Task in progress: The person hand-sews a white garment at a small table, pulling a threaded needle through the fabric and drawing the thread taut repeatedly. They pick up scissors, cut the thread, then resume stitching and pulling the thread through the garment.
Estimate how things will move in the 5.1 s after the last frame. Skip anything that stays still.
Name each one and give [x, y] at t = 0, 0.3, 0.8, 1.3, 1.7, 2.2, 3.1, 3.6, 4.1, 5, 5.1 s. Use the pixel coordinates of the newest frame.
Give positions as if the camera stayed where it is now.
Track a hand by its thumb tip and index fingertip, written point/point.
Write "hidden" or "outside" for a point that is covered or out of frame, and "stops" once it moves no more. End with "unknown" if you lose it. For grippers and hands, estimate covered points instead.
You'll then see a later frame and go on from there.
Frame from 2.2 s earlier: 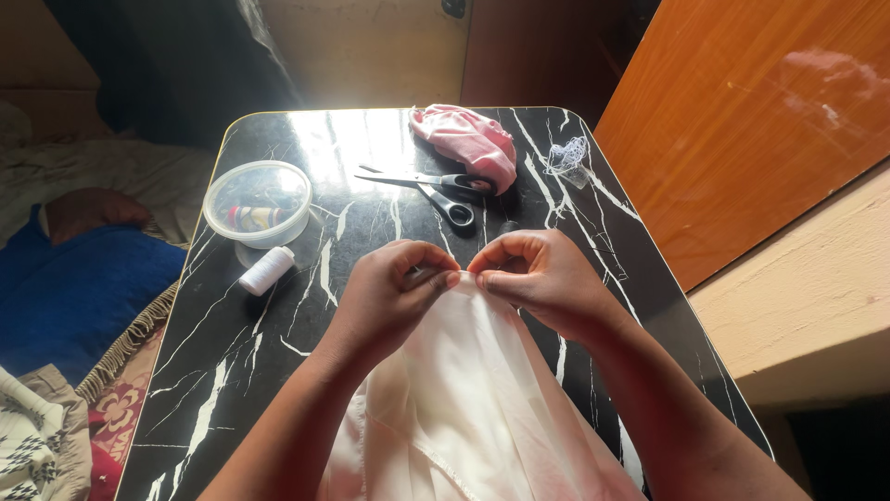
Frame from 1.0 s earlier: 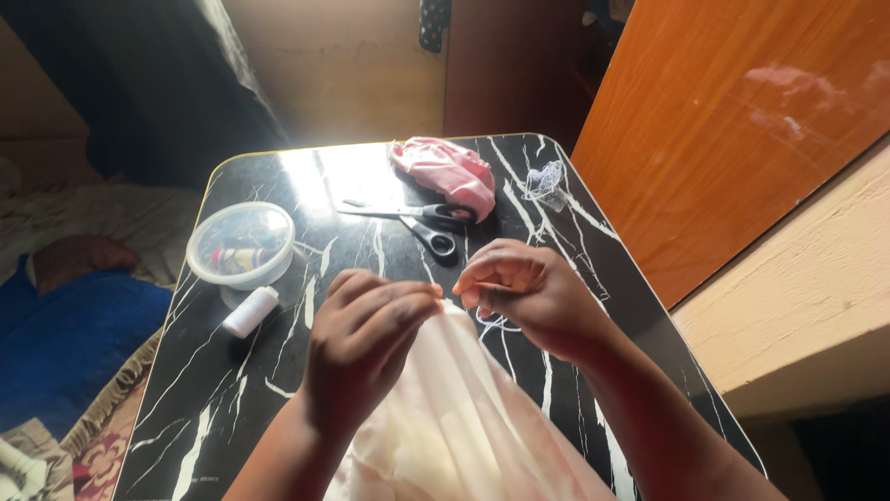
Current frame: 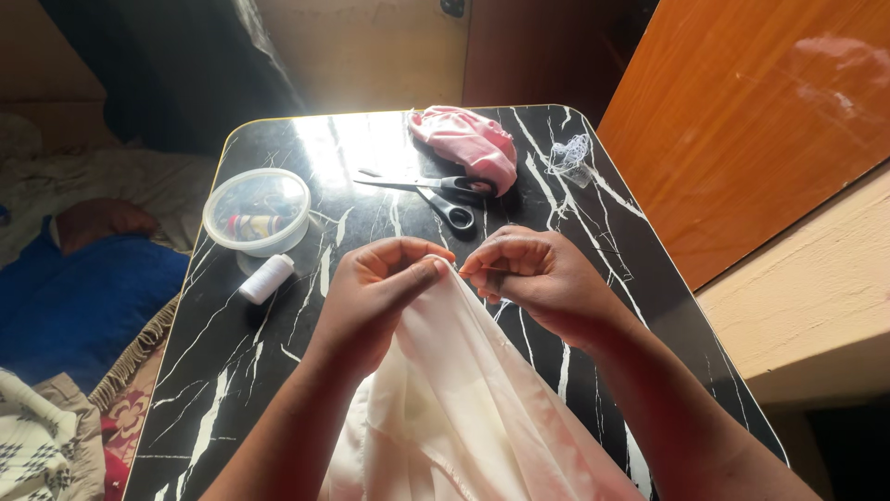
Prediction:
white garment: [452, 406] [459, 414] [466, 411] [467, 410] [467, 411] [469, 410] [469, 407] [468, 408] [462, 410] [469, 418] [468, 417]
needle with white thread: [484, 270] [476, 276] [477, 277] [478, 278] [477, 278] [477, 278] hidden hidden [470, 243] [467, 258] [496, 246]
left hand: [437, 263]/[447, 263] [443, 261]/[448, 267] [448, 258]/[452, 265] [445, 256]/[452, 264] [445, 258]/[452, 266] [445, 257]/[454, 264] [448, 268]/[458, 245] [453, 274]/[462, 247] [456, 277]/[464, 249] [462, 291]/[462, 257] [460, 291]/[460, 255]
right hand: [481, 281]/[469, 277] [472, 284]/[461, 280] [469, 285]/[457, 279] [471, 286]/[457, 278] [470, 284]/[456, 277] [474, 290]/[458, 275] [472, 271]/[460, 265] [479, 269]/[468, 263] [489, 252]/[486, 222] [482, 268]/[479, 258] [516, 241]/[514, 230]

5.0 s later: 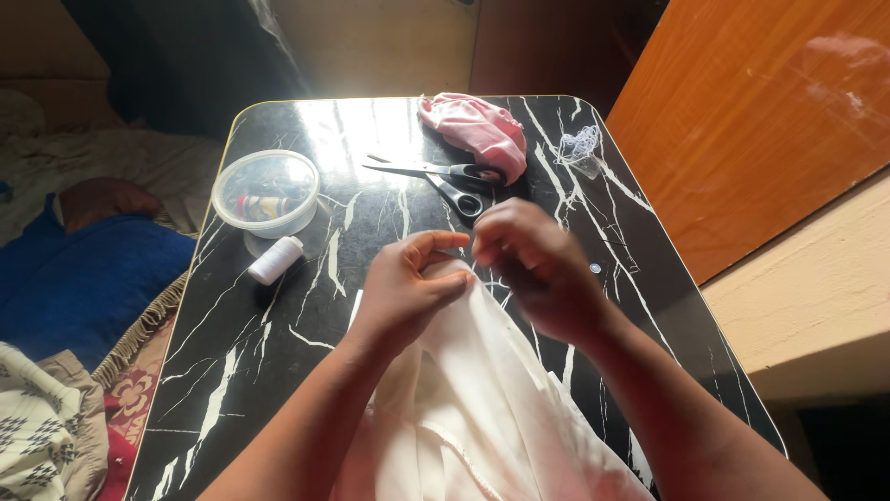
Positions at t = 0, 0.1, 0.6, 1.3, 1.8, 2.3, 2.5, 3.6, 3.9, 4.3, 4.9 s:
white garment: [470, 404] [469, 403] [472, 406] [477, 390] [472, 371] [476, 358] [476, 350] [473, 350] [473, 352] [469, 367] [463, 373]
needle with white thread: [473, 244] [502, 232] [532, 224] [566, 215] [552, 261] [535, 316] [549, 344] [584, 362] [586, 357] [550, 246] [473, 278]
left hand: [466, 278]/[466, 244] [464, 278]/[464, 242] [458, 282]/[461, 246] [463, 285]/[468, 272] [446, 270]/[449, 259] [453, 292]/[465, 278] [457, 295]/[466, 278] [458, 293]/[463, 278] [459, 291]/[463, 278] [463, 294]/[461, 284] [455, 279]/[461, 282]
right hand: [487, 254]/[485, 244] [522, 228]/[521, 216] unknown

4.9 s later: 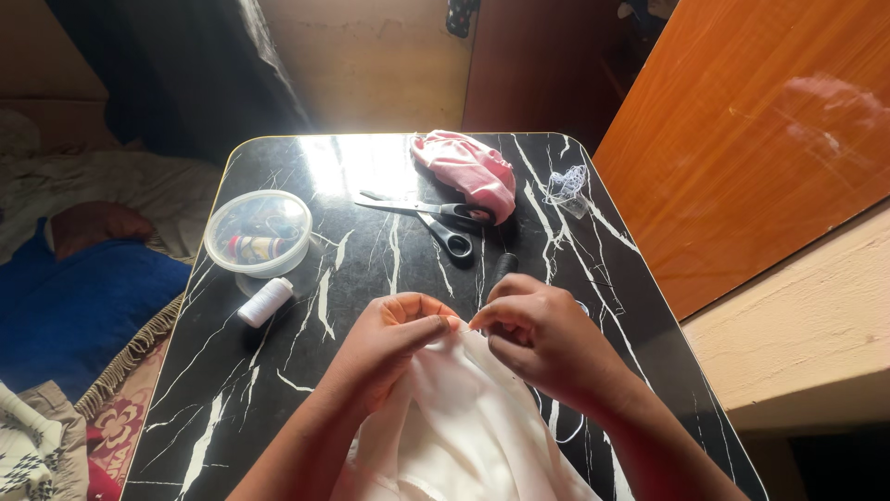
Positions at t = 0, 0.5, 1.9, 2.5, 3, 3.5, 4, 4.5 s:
needle with white thread: [467, 326] [468, 324] [466, 326] [466, 324] [464, 323] [459, 323] [454, 313] [438, 299]
left hand: [449, 325]/[455, 327] [450, 323]/[459, 312] [455, 325]/[460, 306] [454, 322]/[459, 306] [455, 323]/[459, 309] [451, 320]/[455, 307] [448, 315]/[448, 289] [441, 311]/[439, 286]
right hand: [485, 342]/[476, 330] [487, 336]/[478, 323] [485, 335]/[473, 328] [484, 337]/[476, 324] [481, 337]/[473, 326] [472, 337]/[474, 337] [469, 325]/[461, 312] [461, 327]/[456, 300]

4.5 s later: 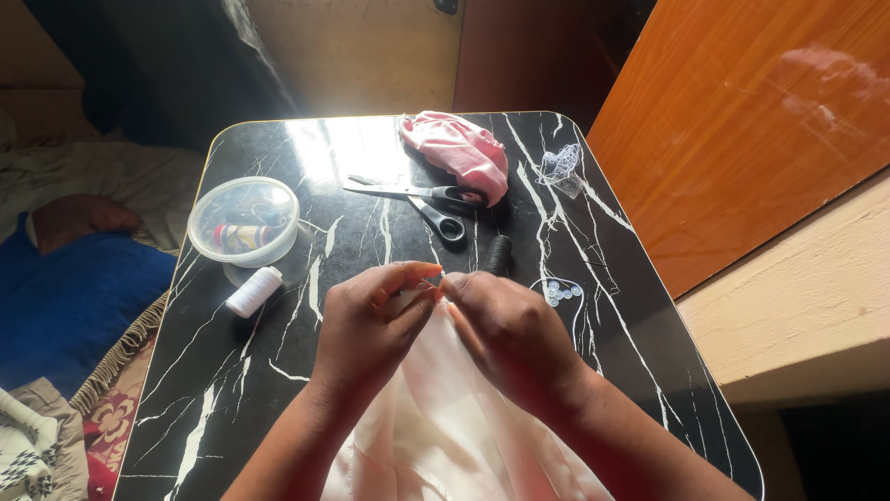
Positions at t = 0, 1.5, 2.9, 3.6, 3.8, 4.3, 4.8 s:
needle with white thread: [431, 284] [451, 301] hidden [465, 303] [466, 303] [468, 302] [467, 295]
left hand: [434, 296]/[431, 270] [434, 301]/[438, 280] [444, 314]/[443, 268] [447, 312]/[459, 276] [450, 313]/[463, 279] [451, 312]/[464, 269] [452, 301]/[458, 260]
right hand: [454, 312]/[449, 284] [467, 316]/[464, 306] [480, 300]/[466, 283] [486, 298]/[472, 295] [502, 306]/[473, 297] [506, 310]/[475, 303] [476, 290]/[472, 290]

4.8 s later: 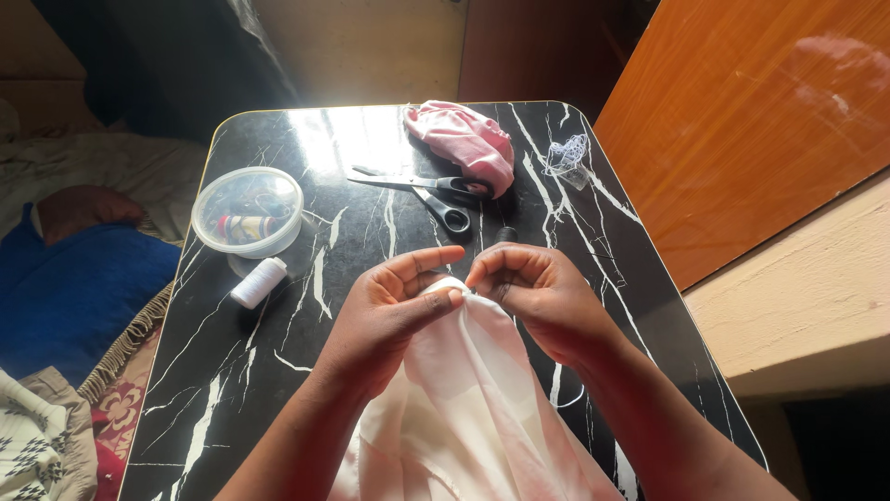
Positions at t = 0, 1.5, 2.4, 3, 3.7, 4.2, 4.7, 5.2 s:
white garment: [463, 406] [456, 422] [451, 414] [445, 433] [454, 437] [436, 437] stops
needle with white thread: [470, 289] hidden hidden hidden hidden [458, 323] [473, 333] hidden
left hand: [456, 296]/[461, 254] [448, 296]/[454, 258] [425, 284]/[429, 255] [413, 282]/[418, 254] [413, 279]/[427, 257] [432, 290]/[441, 260] [438, 296]/[448, 263] [439, 297]/[446, 266]
right hand: [479, 284]/[475, 284] [466, 326]/[458, 312] [668, 439]/[653, 411] [819, 476]/[821, 467] [599, 394]/[596, 364] [456, 330]/[471, 329] [470, 347]/[484, 346] [457, 360]/[472, 355]

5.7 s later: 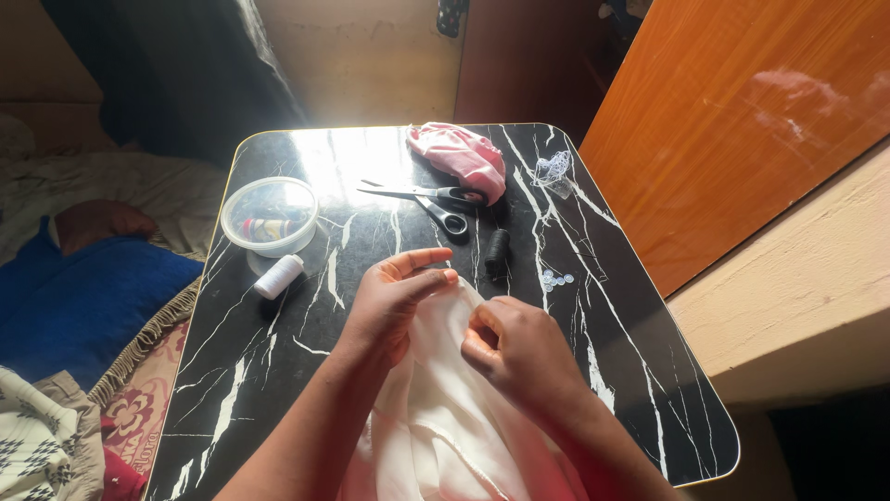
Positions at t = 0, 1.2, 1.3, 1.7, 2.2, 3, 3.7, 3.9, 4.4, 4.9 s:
white garment: [445, 408] [451, 405] [452, 405] [453, 405] [455, 409] [458, 406] stops
left hand: [452, 277]/[453, 253] [464, 294]/[468, 261] [464, 295]/[469, 261] [468, 296]/[468, 258] [473, 295]/[474, 253] [476, 294]/[459, 241] [468, 282]/[471, 257] [474, 282]/[475, 253] [483, 286]/[479, 252] [480, 289]/[477, 251]
right hand: [468, 335]/[478, 332] [485, 314]/[487, 304] [484, 313]/[486, 303] [485, 311]/[487, 303] [489, 305]/[487, 305] [484, 301]/[481, 303] [483, 304]/[484, 303] [485, 301]/[485, 302] [494, 294]/[501, 288] [496, 304]/[509, 290]

